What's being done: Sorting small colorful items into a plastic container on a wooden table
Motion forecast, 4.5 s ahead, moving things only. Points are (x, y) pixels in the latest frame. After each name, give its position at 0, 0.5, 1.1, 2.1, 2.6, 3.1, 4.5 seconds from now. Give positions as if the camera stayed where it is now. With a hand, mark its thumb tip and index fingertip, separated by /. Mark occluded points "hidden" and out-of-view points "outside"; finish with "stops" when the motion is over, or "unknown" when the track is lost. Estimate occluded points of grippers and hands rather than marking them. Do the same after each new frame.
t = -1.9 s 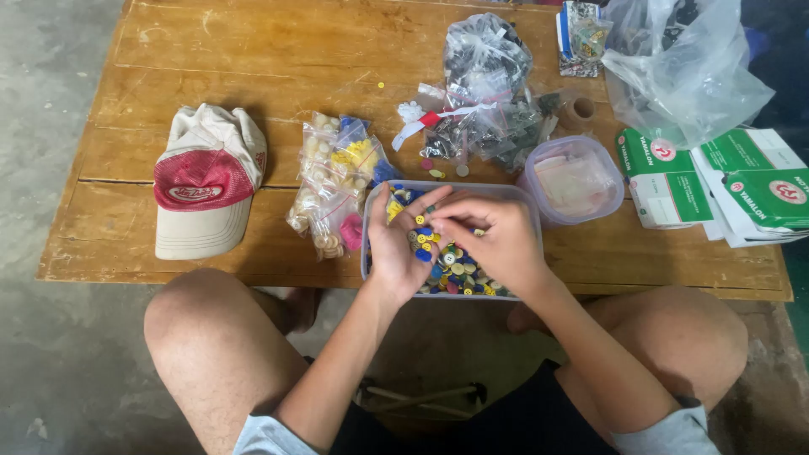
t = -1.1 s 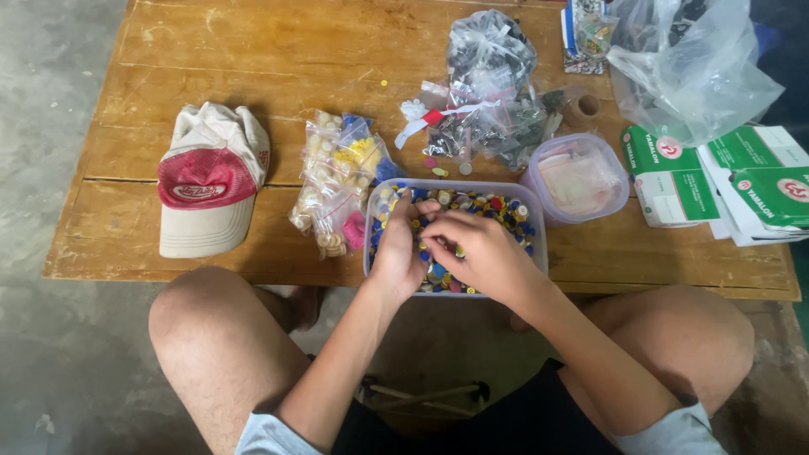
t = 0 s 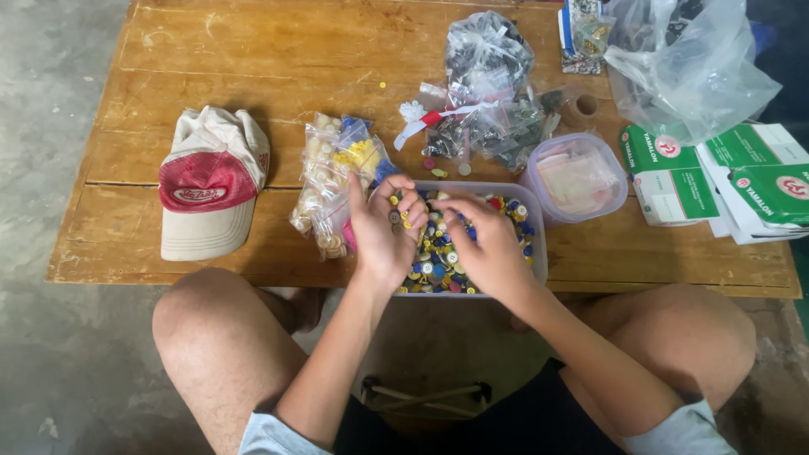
handful of small yellow buttons: (403, 216) (422, 220) (431, 225) (436, 244) (437, 245) (422, 230) hidden
left hand: (348, 176)/(405, 187) (382, 182)/(440, 199) (379, 180)/(435, 194) (448, 233)/(455, 193) (443, 238)/(452, 195) (427, 211)/(440, 177) (440, 281)/(446, 280)
right hand: (448, 212)/(435, 202) (427, 244)/(423, 229) (462, 209)/(452, 204) (468, 224)/(453, 206) (454, 235)/(445, 233) (474, 206)/(480, 186) (495, 216)/(464, 204)

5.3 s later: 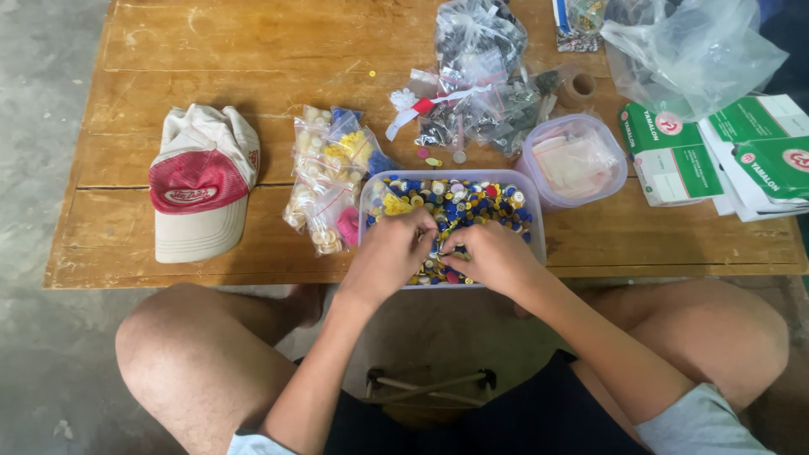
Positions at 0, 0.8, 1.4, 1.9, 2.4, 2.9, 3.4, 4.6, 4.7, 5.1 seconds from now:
left hand: (433, 237)/(438, 236) (447, 224)/(449, 220) (437, 210)/(441, 202) (464, 224)/(481, 209) (446, 259)/(449, 246) (447, 248)/(451, 248) (465, 229)/(470, 221) (432, 260)/(435, 258) stops
right hand: (453, 258)/(450, 254) (455, 226)/(453, 225) (466, 206)/(445, 211) (465, 210)/(447, 215) (510, 161)/(492, 184) (479, 191)/(465, 212) (464, 200)/(444, 213) (456, 251)/(454, 246) (463, 239)/(460, 234) (462, 252)/(461, 243)

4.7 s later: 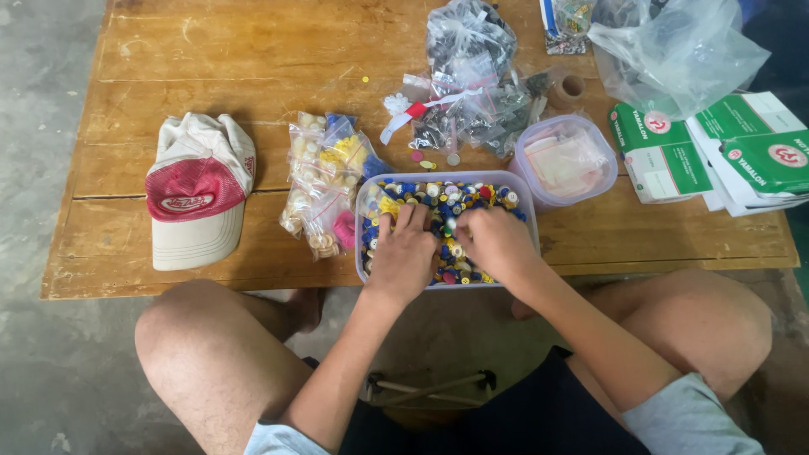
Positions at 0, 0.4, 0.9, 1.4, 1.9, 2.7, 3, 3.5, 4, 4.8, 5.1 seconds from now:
handful of small yellow buttons: hidden hidden hidden hidden hidden (481, 208) (484, 203) (459, 232) (466, 216) (468, 210) (476, 214)
left hand: (428, 256)/(430, 257) (428, 260)/(434, 259) (429, 225)/(431, 219) (431, 218)/(435, 208) (438, 224)/(440, 215) (435, 205)/(433, 201) (433, 205)/(434, 199) (450, 210)/(463, 204) (419, 182)/(437, 185) (460, 217)/(460, 200) (471, 224)/(485, 213)
right hand: (458, 239)/(456, 235) (458, 252)/(456, 244) (461, 251)/(461, 246) (461, 238)/(460, 231) (458, 233)/(455, 231) (448, 210)/(441, 202) (450, 199)/(444, 194) (453, 214)/(440, 218) (459, 193)/(433, 195) (488, 165)/(435, 163) (485, 168)/(430, 166)

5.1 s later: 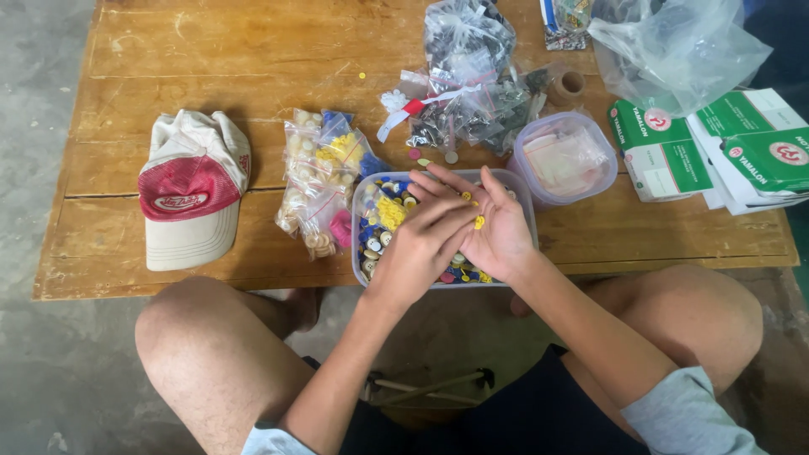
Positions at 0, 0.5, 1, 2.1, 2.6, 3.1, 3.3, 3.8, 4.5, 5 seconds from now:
handful of small yellow buttons: (475, 214) (478, 208) (483, 214) hidden hidden hidden hidden (458, 226) (474, 222) (467, 224)
left hand: (470, 225)/(485, 213) (482, 234)/(471, 196) (391, 189)/(392, 206) (399, 261)/(404, 258) (401, 270)/(401, 259) (399, 263)/(399, 256) (395, 264)/(396, 258) (401, 270)/(396, 263) (402, 266)/(397, 257) (401, 267)/(398, 252)
right hand: (484, 167)/(429, 165) (495, 160)/(439, 156) (471, 187)/(454, 170) (425, 266)/(422, 260) (419, 269)/(416, 261) (429, 248)/(424, 243) (441, 245)/(430, 241) (445, 207)/(432, 216) (468, 181)/(438, 195) (462, 182)/(432, 200)

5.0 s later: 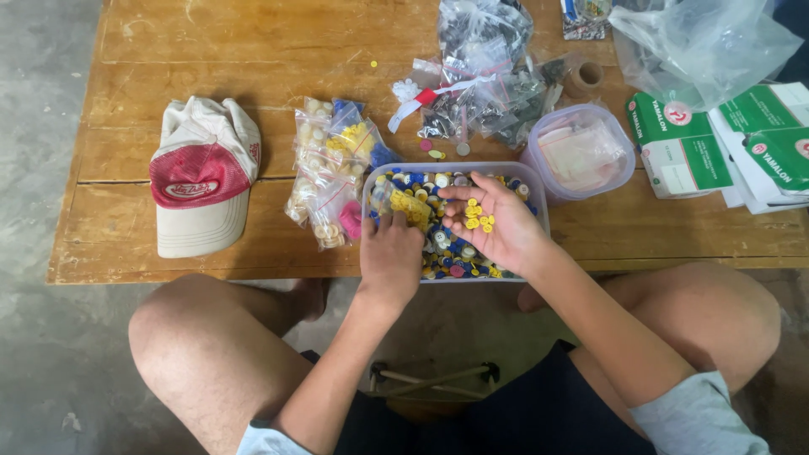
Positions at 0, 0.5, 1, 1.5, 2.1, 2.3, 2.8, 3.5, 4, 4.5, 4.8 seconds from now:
left hand: (409, 259)/(407, 245) (426, 262)/(417, 253) (433, 263)/(422, 256) (421, 248)/(422, 247) (434, 212)/(439, 213) (423, 242)/(431, 242) (416, 255)/(416, 259) (417, 253)/(423, 258) (417, 258)/(423, 263) (419, 255)/(422, 266) (425, 252)/(427, 257)
right hand: (474, 174)/(442, 192) (470, 174)/(438, 193) (483, 175)/(453, 193) (470, 171)/(438, 188) (474, 181)/(451, 196) (473, 179)/(483, 208) (439, 239)/(443, 252) (481, 237)/(478, 236) (468, 234)/(468, 232) (472, 227)/(482, 240) (455, 224)/(461, 229)

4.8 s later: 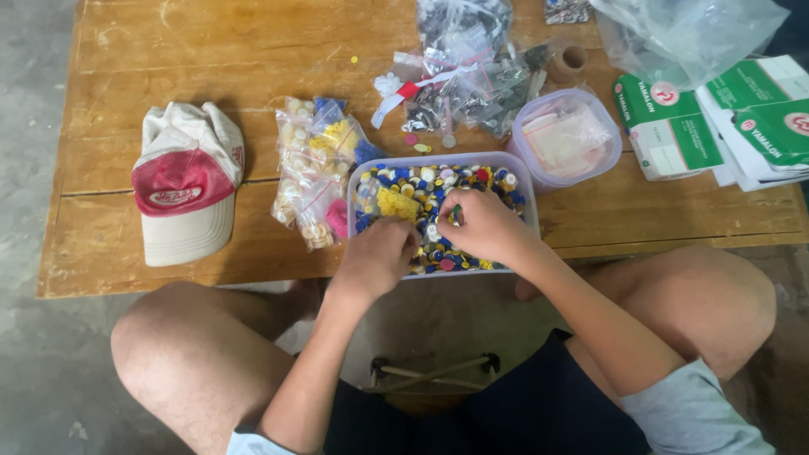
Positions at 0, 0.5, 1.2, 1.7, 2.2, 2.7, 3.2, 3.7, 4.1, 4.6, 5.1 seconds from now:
left hand: (410, 249)/(413, 253) (423, 219)/(437, 209) (411, 249)/(413, 248) (406, 244)/(406, 241) (419, 250)/(422, 246) (422, 212)/(436, 200) (435, 224)/(443, 212) (430, 224)/(439, 211) (431, 228)/(435, 222) (409, 230)/(417, 225) (445, 245)/(446, 216)
right hand: (439, 218)/(445, 223) (432, 210)/(430, 224) (452, 172)/(451, 199) (451, 177)/(448, 201) (452, 179)/(446, 198) (429, 198)/(412, 215) (441, 190)/(424, 207) (436, 189)/(423, 207) (432, 195)/(417, 214) (449, 185)/(443, 210) (472, 227)/(469, 222)

